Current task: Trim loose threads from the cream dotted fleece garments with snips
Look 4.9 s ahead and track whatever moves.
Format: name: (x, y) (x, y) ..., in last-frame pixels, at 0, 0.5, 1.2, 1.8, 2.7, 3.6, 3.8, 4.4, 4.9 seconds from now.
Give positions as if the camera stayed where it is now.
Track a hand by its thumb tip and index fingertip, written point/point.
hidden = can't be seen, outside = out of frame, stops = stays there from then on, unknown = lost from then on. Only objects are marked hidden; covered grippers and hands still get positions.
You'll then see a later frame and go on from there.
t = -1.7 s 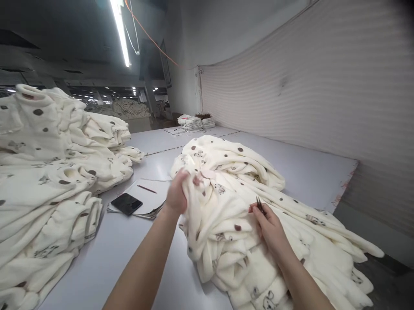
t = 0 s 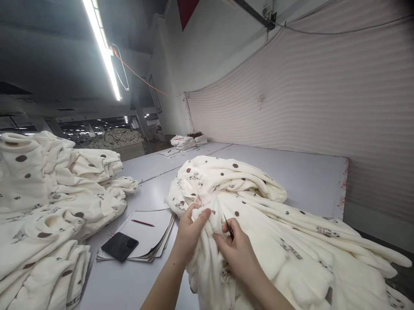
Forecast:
black thread snips: (230, 230) (234, 234) (233, 201) (278, 249) (254, 234) (258, 237) (257, 240) (268, 249) (275, 245)
tied bundle of cream dotted fleece garments: (256, 234) (253, 233) (244, 231) (251, 241) (259, 238) (256, 237) (257, 238) (261, 243) (259, 243)
left hand: (209, 209)/(207, 214) (203, 209)/(205, 212) (189, 206)/(194, 206) (208, 224)/(210, 215) (227, 243)/(231, 249) (222, 228)/(232, 235) (227, 254)/(226, 253) (201, 222)/(199, 226) (234, 246)/(236, 248)
right hand: (219, 232)/(228, 233) (220, 233)/(229, 232) (228, 202)/(229, 204) (264, 251)/(265, 253) (254, 235)/(249, 229) (246, 237)/(245, 231) (254, 245)/(250, 242) (257, 244)/(257, 245) (269, 241)/(260, 244)

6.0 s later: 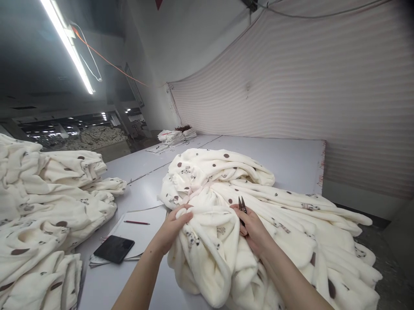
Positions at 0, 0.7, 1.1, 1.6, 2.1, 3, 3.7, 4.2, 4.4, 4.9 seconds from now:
black thread snips: (243, 209) (258, 265) (272, 236) (264, 235) (250, 227) (254, 231) (261, 225) (272, 213) (276, 224) (300, 231)
tied bundle of cream dotted fleece garments: (247, 226) (251, 232) (252, 231) (248, 227) (245, 224) (248, 224) (254, 228) (255, 225) (255, 226) (257, 229)
left hand: (195, 212)/(196, 214) (176, 211)/(179, 202) (244, 261)/(237, 241) (224, 247)/(231, 247) (217, 229)/(220, 219) (225, 230)/(226, 215) (230, 227)/(226, 215) (237, 233)/(239, 222) (233, 243)/(241, 239) (183, 208)/(184, 211)
right hand: (233, 206)/(232, 207) (253, 264)/(247, 246) (262, 235)/(256, 227) (269, 235)/(263, 231) (245, 230)/(240, 223) (247, 230)/(241, 227) (254, 225)/(247, 221) (264, 211)/(263, 214) (268, 224)/(265, 225) (287, 228)/(285, 233)

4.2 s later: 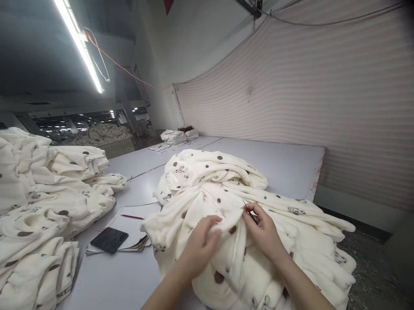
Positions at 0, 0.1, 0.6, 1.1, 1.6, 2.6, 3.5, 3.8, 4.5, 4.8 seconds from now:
black thread snips: (251, 214) (253, 224) (276, 232) (298, 238) (298, 243) (278, 246) (295, 260) (297, 250) (310, 235) (308, 228)
tied bundle of cream dotted fleece garments: (234, 224) (234, 225) (236, 228) (236, 229) (238, 229) (247, 228) (246, 230) (243, 225) (242, 220) (238, 218)
left hand: (216, 230)/(219, 220) (213, 239)/(219, 235) (168, 203)/(169, 206) (199, 211)/(200, 208) (238, 258)/(253, 255) (258, 231)/(262, 237) (244, 261)/(258, 266) (251, 248)/(250, 249) (232, 197)/(230, 194) (281, 226)/(277, 221)
right hand: (244, 211)/(243, 214) (246, 224)/(244, 224) (264, 229)/(263, 234) (287, 235)/(282, 239) (295, 245)/(287, 239) (276, 250)/(268, 241) (286, 261)/(278, 255) (283, 253)/(278, 238) (299, 230)/(293, 232) (312, 221)/(305, 233)

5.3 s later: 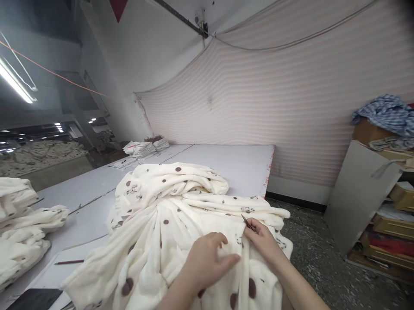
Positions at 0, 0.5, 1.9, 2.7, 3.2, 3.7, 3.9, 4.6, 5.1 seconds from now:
black thread snips: (250, 225) (236, 224) (233, 242) (239, 257) (248, 239) (248, 244) (209, 236) (214, 226) (201, 215)
tied bundle of cream dotted fleece garments: (184, 237) (182, 236) (181, 238) (182, 241) (182, 243) (187, 248) (192, 248) (178, 237) (183, 218)
left hand: (229, 251)/(225, 243) (214, 236)/(221, 236) (207, 237)/(214, 235) (200, 264)/(208, 268) (197, 247)/(199, 240) (138, 235)/(137, 235) (123, 243)/(122, 243) (202, 259)/(202, 247) (148, 243)/(153, 232)
right hand: (243, 226)/(241, 228) (237, 227)/(234, 225) (227, 241)/(223, 234) (232, 259)/(226, 252) (242, 239)/(248, 243) (239, 244)/(243, 249) (204, 238)/(207, 247) (208, 232)/(212, 230) (193, 217)/(196, 216)

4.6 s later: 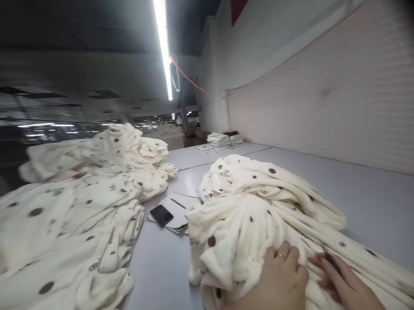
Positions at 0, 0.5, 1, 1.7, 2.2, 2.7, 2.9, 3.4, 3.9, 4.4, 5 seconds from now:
black thread snips: (331, 261) (300, 231) (311, 245) (315, 290) (300, 290) (294, 257) (299, 274) (300, 267) (293, 290) (298, 290) (330, 253)
tied bundle of cream dotted fleece garments: (268, 237) (270, 220) (277, 237) (275, 239) (272, 236) (271, 237) (270, 237) (270, 238) (270, 238) (270, 238) (267, 236)
left hand: (306, 287)/(303, 271) (233, 221)/(237, 214) (234, 262)/(253, 260) (297, 302)/(290, 289) (276, 291)/(275, 283) (266, 266)/(276, 263) (262, 261)/(271, 255) (261, 266)/(272, 260) (265, 266)/(275, 259) (269, 268)/(281, 264) (256, 238)/(257, 238)
right hand: (322, 263)/(320, 261) (288, 227)/(288, 228) (304, 245)/(299, 245) (308, 285)/(300, 280) (302, 291)/(292, 280) (301, 261)/(297, 258) (290, 271)/(284, 262) (288, 265)/(283, 265) (292, 286)/(282, 277) (296, 292)/(285, 287) (310, 245)/(308, 254)

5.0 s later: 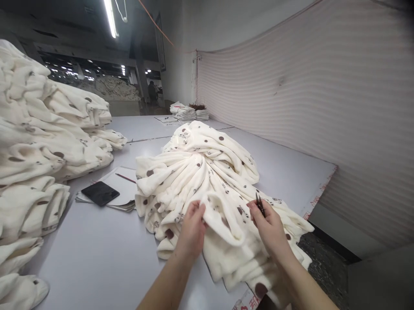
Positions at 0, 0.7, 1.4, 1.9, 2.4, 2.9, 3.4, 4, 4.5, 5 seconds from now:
black thread snips: (260, 206) (236, 224) (234, 219) (228, 226) (237, 226) (260, 225) (246, 239) (242, 239) (237, 248) (249, 240)
right hand: (248, 203)/(245, 210) (227, 222)/(225, 224) (237, 222)/(229, 216) (228, 226)/(223, 221) (233, 226)/(230, 225) (252, 224)/(252, 228) (238, 237)/(240, 243) (238, 243)/(233, 237) (242, 251)/(235, 242) (246, 242)/(242, 236)

